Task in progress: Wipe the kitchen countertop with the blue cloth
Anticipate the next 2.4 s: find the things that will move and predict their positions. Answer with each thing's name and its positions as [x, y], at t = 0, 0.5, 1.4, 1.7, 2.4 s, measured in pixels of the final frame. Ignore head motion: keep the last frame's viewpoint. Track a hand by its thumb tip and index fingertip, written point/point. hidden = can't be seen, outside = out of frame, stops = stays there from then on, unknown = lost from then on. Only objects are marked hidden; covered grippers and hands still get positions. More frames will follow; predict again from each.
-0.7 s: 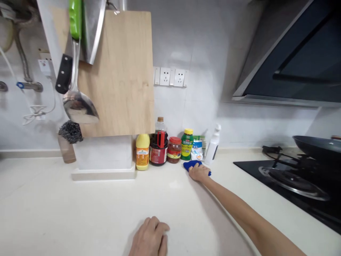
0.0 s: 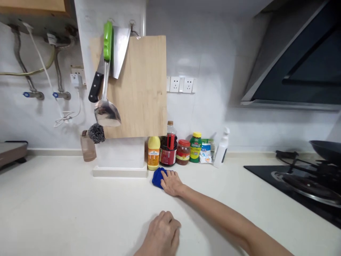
blue cloth: [160, 178] [159, 180] [322, 249] [288, 206] [180, 181]
left hand: [174, 231]/[180, 234] [155, 206]/[160, 202] [142, 199]/[144, 200] [144, 201]/[144, 201] [145, 205]/[145, 200]
right hand: [161, 181]/[162, 172] [159, 182]/[161, 173] outside/[308, 231] [293, 209]/[284, 197] [181, 184]/[182, 175]

